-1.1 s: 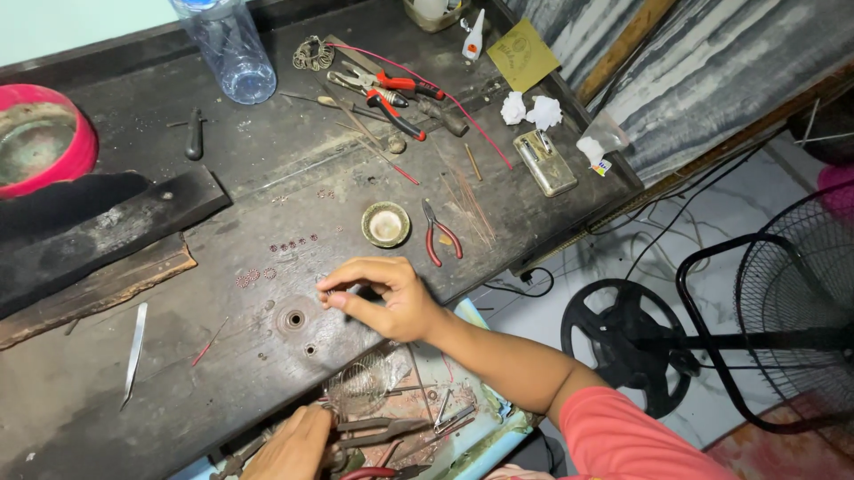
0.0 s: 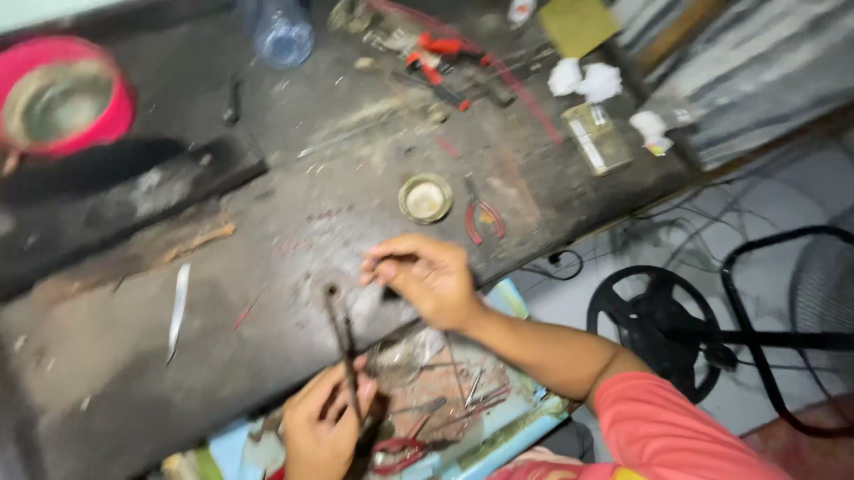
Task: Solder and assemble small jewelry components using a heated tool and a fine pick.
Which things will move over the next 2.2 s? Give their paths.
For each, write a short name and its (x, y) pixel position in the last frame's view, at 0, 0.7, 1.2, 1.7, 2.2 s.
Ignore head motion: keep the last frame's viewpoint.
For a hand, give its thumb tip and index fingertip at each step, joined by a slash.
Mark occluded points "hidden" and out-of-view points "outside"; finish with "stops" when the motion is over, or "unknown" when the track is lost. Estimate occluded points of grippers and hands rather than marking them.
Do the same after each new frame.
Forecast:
dark metal snips: (350, 367) (366, 357) stops
small copper wire coil: (370, 273) (377, 279) (377, 285) stops
left hand: (374, 390)/(363, 362) (371, 401)/(369, 397) (362, 404)/(367, 379) stops
right hand: (382, 273)/(373, 255) (382, 282)/(379, 269) (382, 289)/(379, 277) (378, 294)/(376, 278) (377, 299)/(378, 282)

